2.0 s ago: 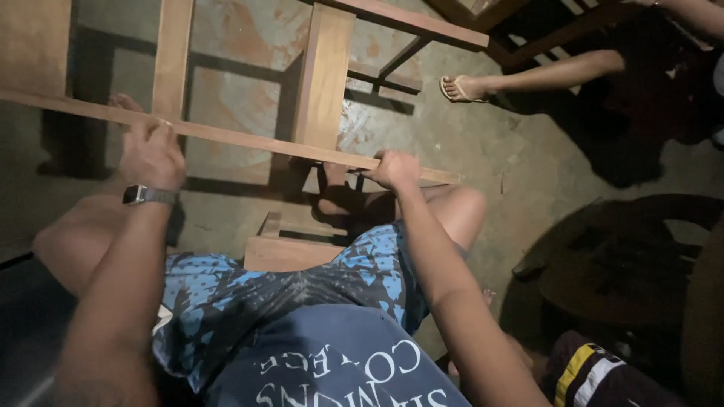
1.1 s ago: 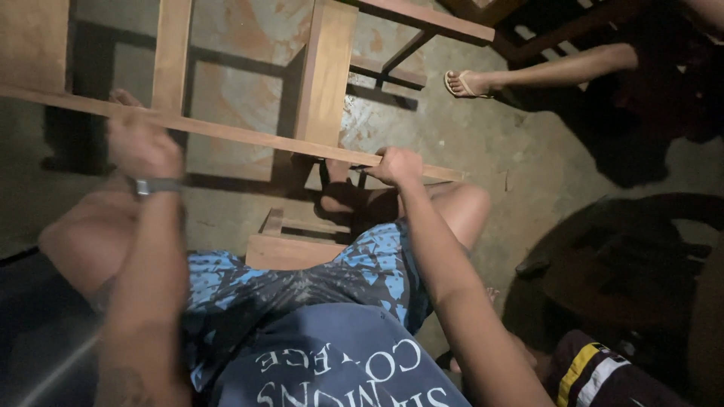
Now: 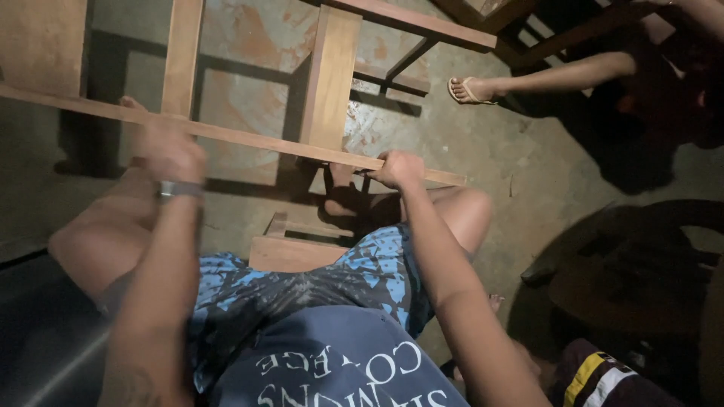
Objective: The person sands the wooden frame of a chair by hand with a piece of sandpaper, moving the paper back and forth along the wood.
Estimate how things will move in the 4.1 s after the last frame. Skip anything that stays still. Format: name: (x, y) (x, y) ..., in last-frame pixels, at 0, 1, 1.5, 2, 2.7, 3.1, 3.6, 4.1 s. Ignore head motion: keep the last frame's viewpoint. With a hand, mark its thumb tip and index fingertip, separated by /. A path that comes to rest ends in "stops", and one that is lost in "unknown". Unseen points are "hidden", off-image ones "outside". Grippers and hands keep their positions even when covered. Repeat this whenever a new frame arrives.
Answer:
left hand: (177, 129)/(126, 103) (110, 122)/(96, 115) (139, 131)/(121, 103) (164, 134)/(164, 128) (126, 116)/(113, 110) (112, 140)/(103, 148) (151, 120)/(139, 100) (152, 122)/(129, 90)

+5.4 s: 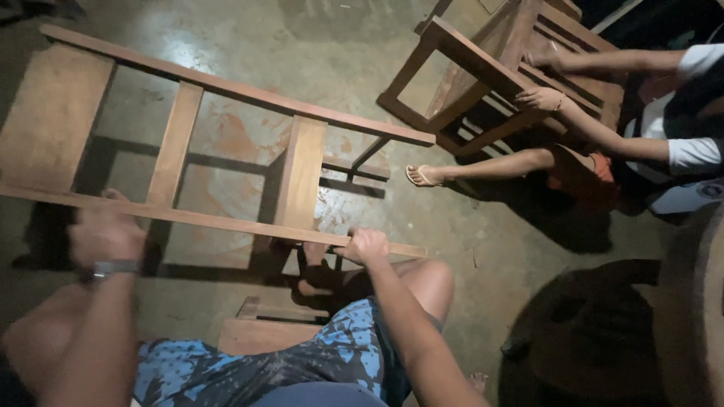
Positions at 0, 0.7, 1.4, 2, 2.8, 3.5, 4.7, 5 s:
left hand: (140, 230)/(109, 193) (145, 233)/(120, 191) (83, 217)/(72, 203) (112, 214)/(106, 205) (190, 239)/(198, 222) (164, 231)/(174, 232) (177, 240)/(177, 238) (162, 238)/(162, 243)

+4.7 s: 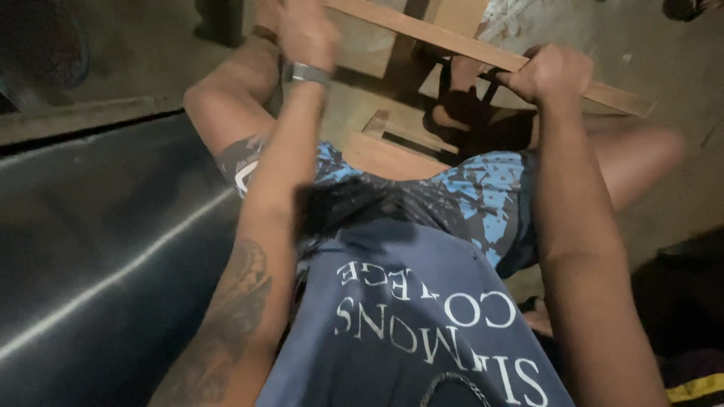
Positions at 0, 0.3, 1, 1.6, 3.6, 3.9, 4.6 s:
small piece of sandpaper: hidden hidden hidden (349, 21) (367, 28) hidden hidden
left hand: (316, 19)/(316, 15) (303, 13)/(302, 20) (347, 34)/(345, 8) (343, 42)/(357, 22) (358, 45)/(368, 28) (283, 1)/(283, 8) outside

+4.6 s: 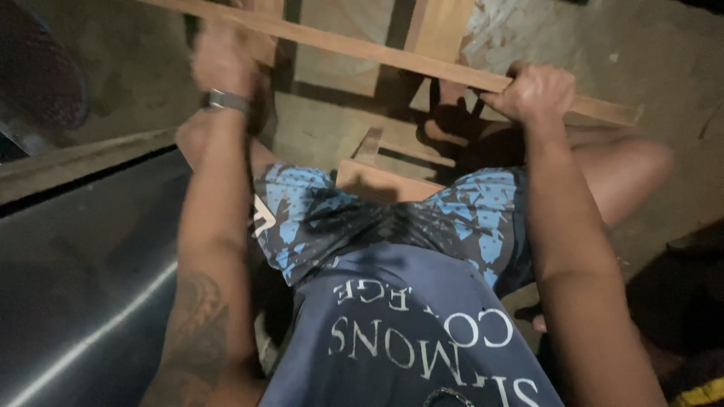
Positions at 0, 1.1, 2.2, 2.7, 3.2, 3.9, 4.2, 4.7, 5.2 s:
left hand: (243, 34)/(236, 26) (207, 5)/(193, 6) (176, 23)/(165, 18) (214, 36)/(217, 30) unknown
right hand: (473, 91)/(515, 85) (483, 91)/(522, 78) (502, 106)/(541, 98) (513, 110)/(550, 91) (510, 108)/(547, 90) (504, 110)/(541, 97) (507, 109)/(549, 90) (535, 94)/(591, 72) (561, 88)/(636, 51)

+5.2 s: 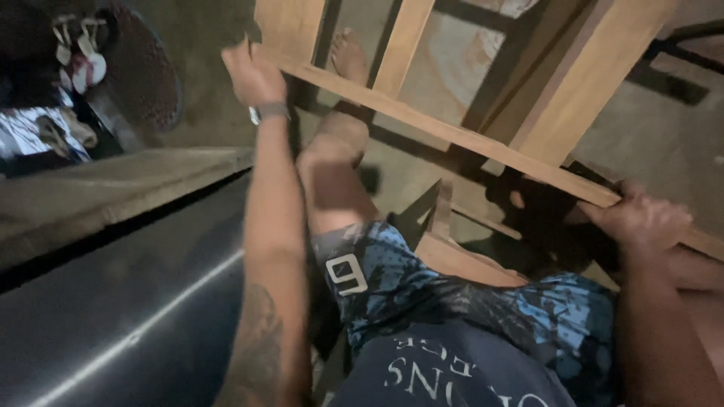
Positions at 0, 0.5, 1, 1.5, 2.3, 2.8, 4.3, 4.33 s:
small piece of sandpaper: (244, 47) (303, 42) (370, 36) hidden hidden hidden (447, 213) (447, 213)
left hand: (251, 46)/(253, 44) (298, 37)/(288, 30) (356, 36)/(371, 7) outside (324, 27)/(325, 23) (399, 170)/(395, 171) (455, 215)/(439, 227) (454, 215)/(440, 226)
right hand: (563, 209)/(620, 190) (593, 198)/(647, 188) (617, 193)/(682, 187) (617, 177)/(683, 180) (548, 195)/(576, 181) (511, 194)/(526, 179) (463, 203)/(463, 200) (460, 206)/(462, 200)

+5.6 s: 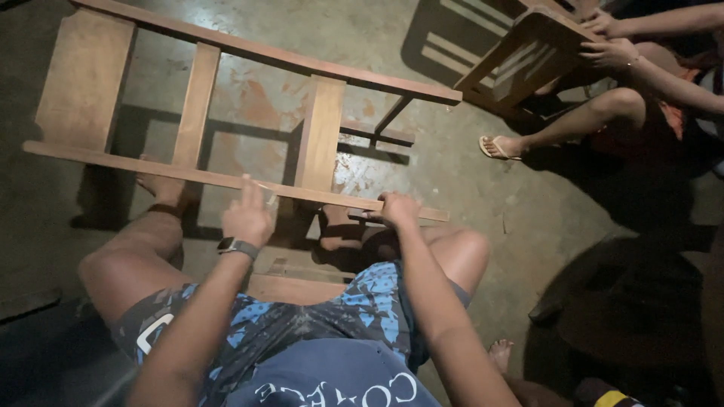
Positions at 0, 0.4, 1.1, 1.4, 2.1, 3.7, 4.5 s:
small piece of sandpaper: (264, 197) (248, 192) (217, 179) (307, 198) (261, 178) (313, 198) hidden
left hand: (262, 213)/(256, 181) (256, 207)/(245, 181) (224, 191)/(215, 181) (299, 218)/(298, 191) (261, 185)/(244, 171) (319, 207)/(320, 191) (302, 195)/(293, 184)

